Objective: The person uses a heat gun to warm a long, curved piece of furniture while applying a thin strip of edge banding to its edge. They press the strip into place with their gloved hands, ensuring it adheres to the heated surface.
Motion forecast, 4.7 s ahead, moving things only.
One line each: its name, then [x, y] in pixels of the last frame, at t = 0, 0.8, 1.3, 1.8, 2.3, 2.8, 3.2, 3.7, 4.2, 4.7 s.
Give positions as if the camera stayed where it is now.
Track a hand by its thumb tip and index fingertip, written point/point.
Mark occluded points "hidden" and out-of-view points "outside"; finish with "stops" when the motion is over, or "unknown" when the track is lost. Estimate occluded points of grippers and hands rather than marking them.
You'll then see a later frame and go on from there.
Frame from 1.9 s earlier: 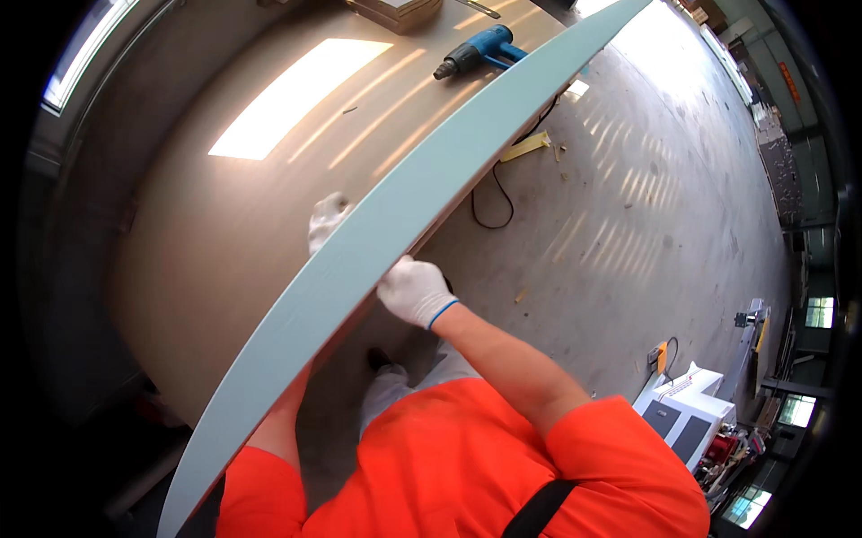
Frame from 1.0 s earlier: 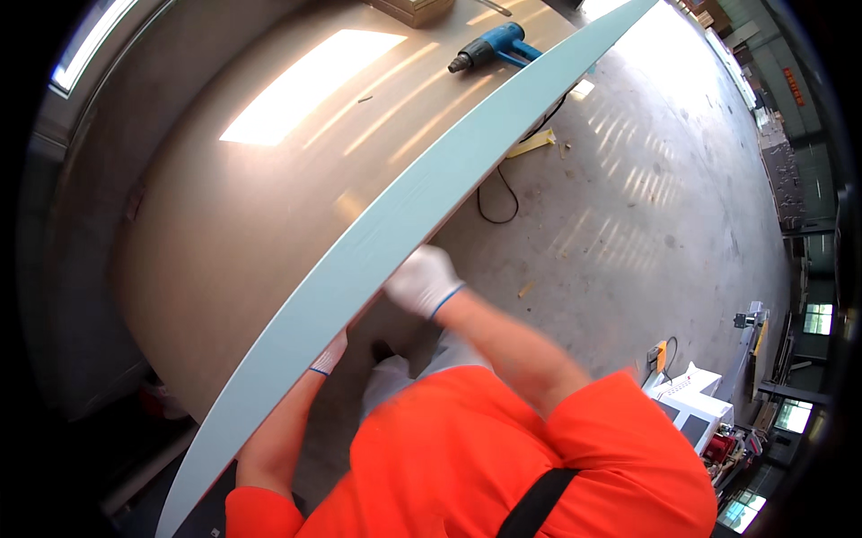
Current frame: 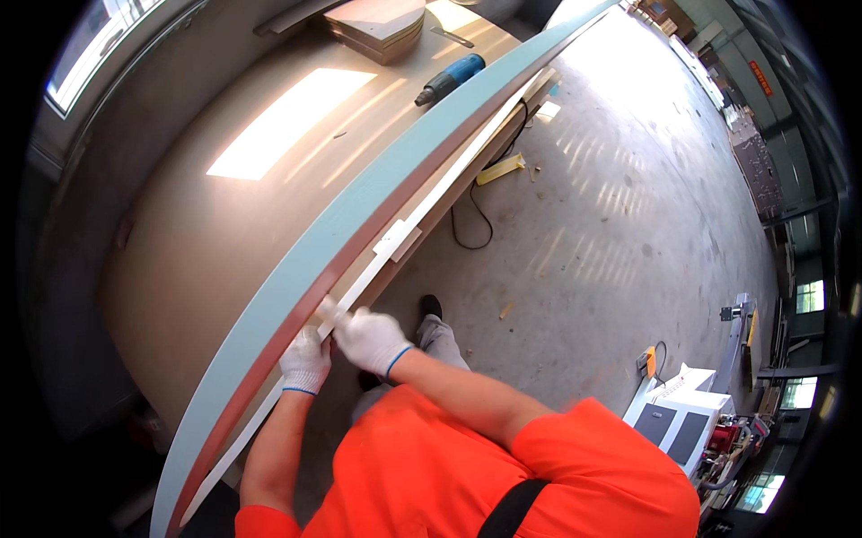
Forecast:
wooden block: [333, 312] [544, 149] [565, 89] [545, 65] [564, 69] [548, 87] [540, 98] [523, 58] [520, 48] [520, 48]
white edge banding strip: [424, 208] [460, 176] [490, 127] [542, 70] [532, 90] [500, 122] [482, 139] [460, 167] stops
long curved furniture panel with pale blue edge: [357, 215] [357, 215] [357, 215] [505, 150] [466, 82] [426, 116] [416, 145] [445, 154] [445, 167] [352, 147]
left hand: [324, 340]/[313, 339] [310, 363]/[299, 360] [321, 358]/[310, 349] [547, 107]/[481, 106] [505, 104]/[459, 98] [363, 208]/[337, 191] [303, 267]/[296, 252] [312, 321]/[282, 232] [329, 305]/[301, 238] [460, 164]/[434, 155]
right hand: [342, 330]/[327, 295] [511, 183]/[531, 166] [544, 112]/[551, 111] [534, 90]/[533, 89] [542, 76]/[540, 75] [522, 100]/[520, 97] [511, 111]/[509, 108] [518, 92]/[516, 86] [474, 101]/[483, 109] [447, 118]/[448, 121]

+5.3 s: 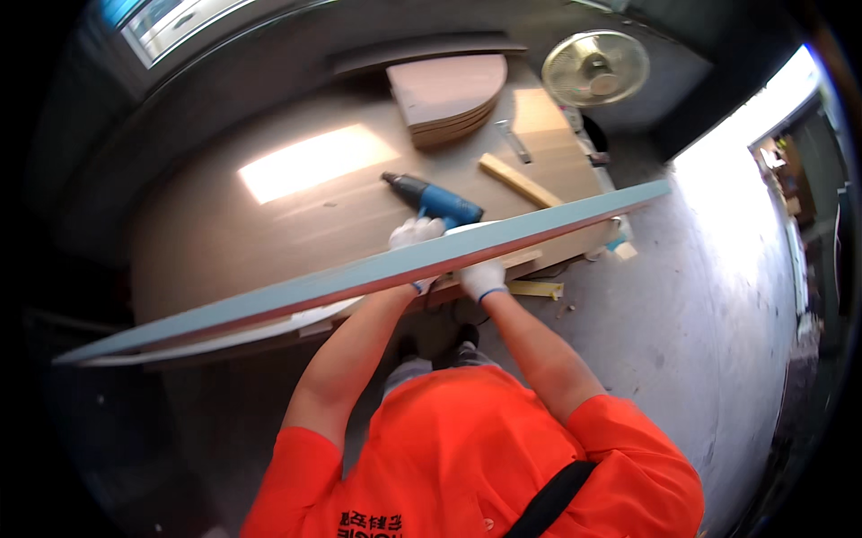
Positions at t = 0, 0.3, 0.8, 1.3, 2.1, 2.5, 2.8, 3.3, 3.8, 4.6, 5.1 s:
blue heat gun: [439, 202] [428, 204] [487, 288] [464, 340] [358, 342] [336, 335] [343, 325] [346, 324] [334, 328] [290, 360] [335, 334]
white edge banding strip: [455, 230] [326, 191] [190, 212] [165, 213] [127, 236] [104, 233] [97, 231] [92, 235] [97, 234] [115, 234] [106, 231]
left hand: [445, 243]/[436, 239] [319, 216]/[318, 227] [216, 267]/[212, 253] [178, 264]/[185, 248] [144, 290]/[154, 266] [130, 292]/[138, 272] [130, 291]/[135, 274] [116, 295]/[131, 274] [121, 293]/[136, 271] [149, 297]/[159, 276] [136, 291]/[147, 277]
right hand: [450, 253]/[459, 247] [426, 224]/[432, 219] [504, 328]/[503, 321] [485, 354]/[496, 343] [406, 339]/[427, 331] [382, 336]/[398, 321] [382, 331]/[396, 318] [386, 335]/[401, 320] [379, 333]/[395, 318] [360, 326]/[377, 307] [385, 330]/[400, 313]

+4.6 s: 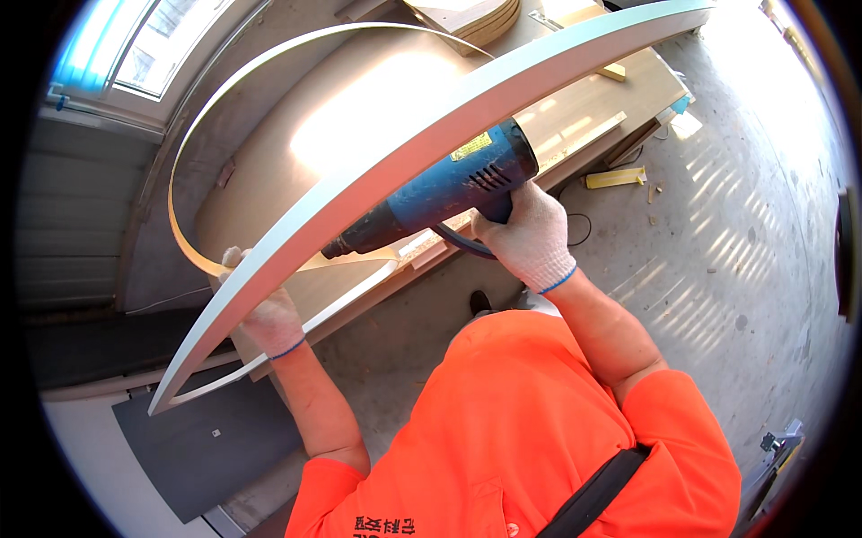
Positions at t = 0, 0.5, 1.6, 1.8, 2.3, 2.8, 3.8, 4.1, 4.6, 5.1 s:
blue heat gun: [447, 186] [473, 200] [472, 216] [467, 210] [438, 200] [462, 221] [459, 222] [448, 214] [416, 199] [414, 192]
white edge banding strip: [174, 226] [163, 230] [157, 243] [151, 240] [146, 238] [156, 232] [149, 237] [150, 237] [152, 238] [156, 241]
left hand: [230, 271]/[237, 248] [213, 273]/[223, 256] [202, 282]/[213, 256] [197, 289]/[209, 256] [180, 283]/[188, 249] [178, 265]/[189, 240] [173, 268]/[182, 242] [175, 269]/[184, 243] [179, 271]/[188, 245] [183, 274]/[194, 248]
right hand: [484, 214]/[496, 187] [506, 223]/[515, 202] [501, 239]/[511, 222] [497, 234]/[508, 215] [471, 228]/[483, 204] [492, 244]/[501, 224] [489, 244]/[498, 225] [479, 237]/[491, 218] [449, 219]/[460, 194] [431, 207]/[444, 180]

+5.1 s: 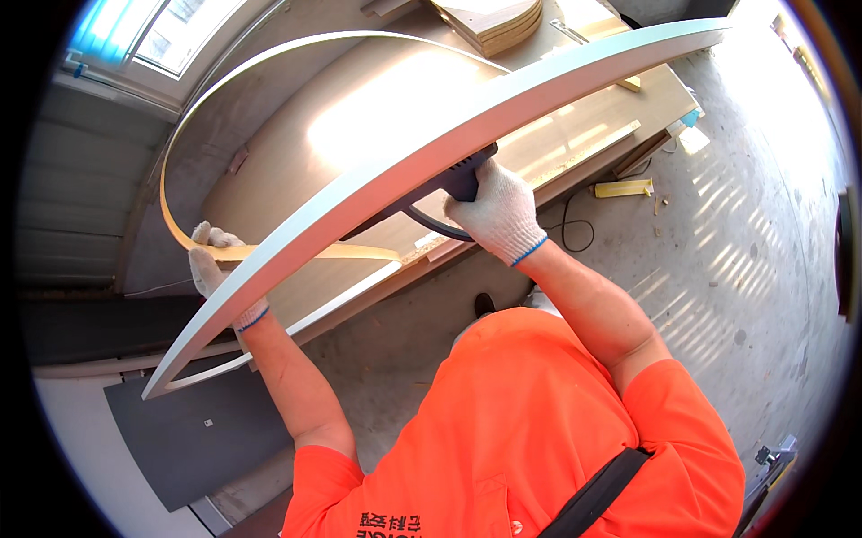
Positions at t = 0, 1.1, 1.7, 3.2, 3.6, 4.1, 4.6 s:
blue heat gun: [438, 184] [435, 190] [447, 196] [461, 195] [449, 195] [439, 190] [435, 190]
right hand: [454, 200]/[467, 175] [461, 205]/[472, 181] [483, 216]/[492, 194] [495, 220]/[505, 203] [486, 212]/[496, 194] [475, 205]/[482, 185] [468, 204]/[477, 179]

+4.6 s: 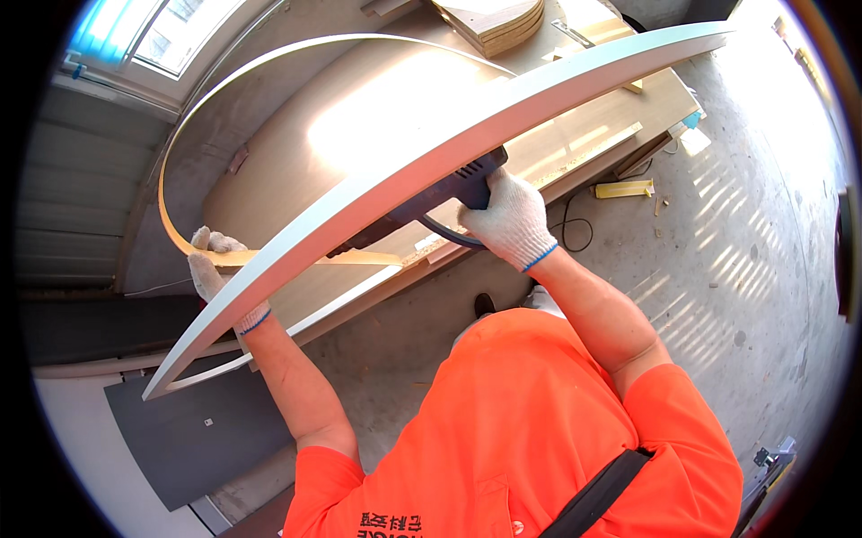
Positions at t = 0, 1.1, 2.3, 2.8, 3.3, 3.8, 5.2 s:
blue heat gun: [436, 192] [468, 213] [470, 216] [456, 207] [439, 194] [469, 216] [452, 204]
white edge banding strip: [166, 219] [157, 221] [153, 220] [153, 220] [153, 221] [151, 221] [147, 217]
left hand: [191, 257]/[203, 230] [182, 258]/[194, 231] [177, 257]/[190, 231] [176, 258]/[190, 231] [177, 258]/[190, 231] [172, 256]/[187, 229] [169, 251]/[184, 224]
right hand: [470, 207]/[479, 181] [498, 235]/[509, 220] [499, 241]/[508, 222] [487, 232]/[495, 212] [468, 220]/[479, 197] [499, 240]/[505, 219] [485, 228]/[494, 207]

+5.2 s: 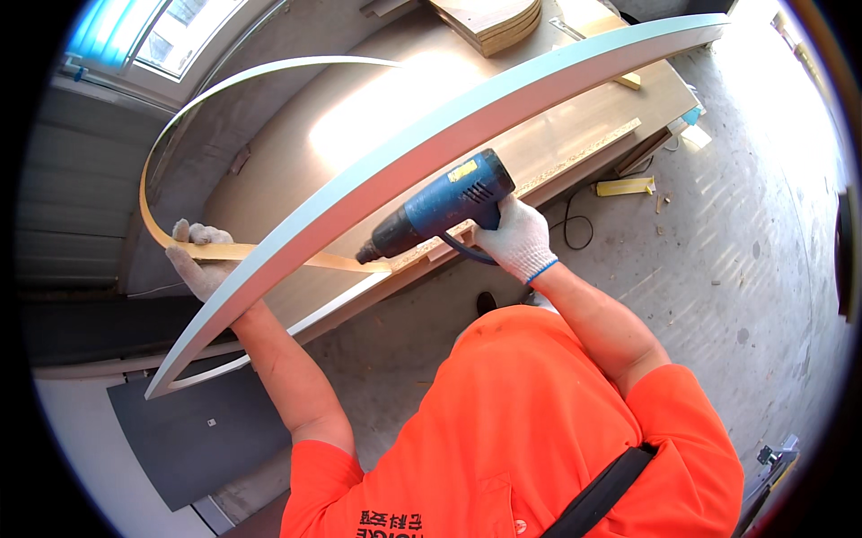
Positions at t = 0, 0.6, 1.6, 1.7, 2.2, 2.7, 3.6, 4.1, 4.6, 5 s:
blue heat gun: [448, 202] [458, 206] [447, 186] [446, 185] [449, 186] [446, 184] [462, 195] [466, 220] [480, 180] [472, 188]
white edge banding strip: [147, 218] [143, 216] [150, 205] [150, 205] [152, 202] [156, 201] [154, 196] [151, 194] [162, 193] [161, 182]
left hand: [168, 251]/[183, 224] [169, 251]/[184, 223] [177, 243]/[192, 216] [178, 242]/[193, 215] [179, 238]/[195, 212] [182, 235]/[197, 212] [181, 232]/[198, 205] [178, 232]/[194, 203] [182, 229]/[201, 199] [185, 222]/[203, 192]
right hand: [482, 226]/[491, 204] [489, 232]/[500, 213] [479, 217]/[491, 189] [478, 217]/[489, 188] [484, 216]/[495, 187] [476, 209]/[489, 182] [496, 220]/[506, 198] [493, 242]/[504, 223] [480, 220]/[499, 198] [482, 227]/[505, 209]

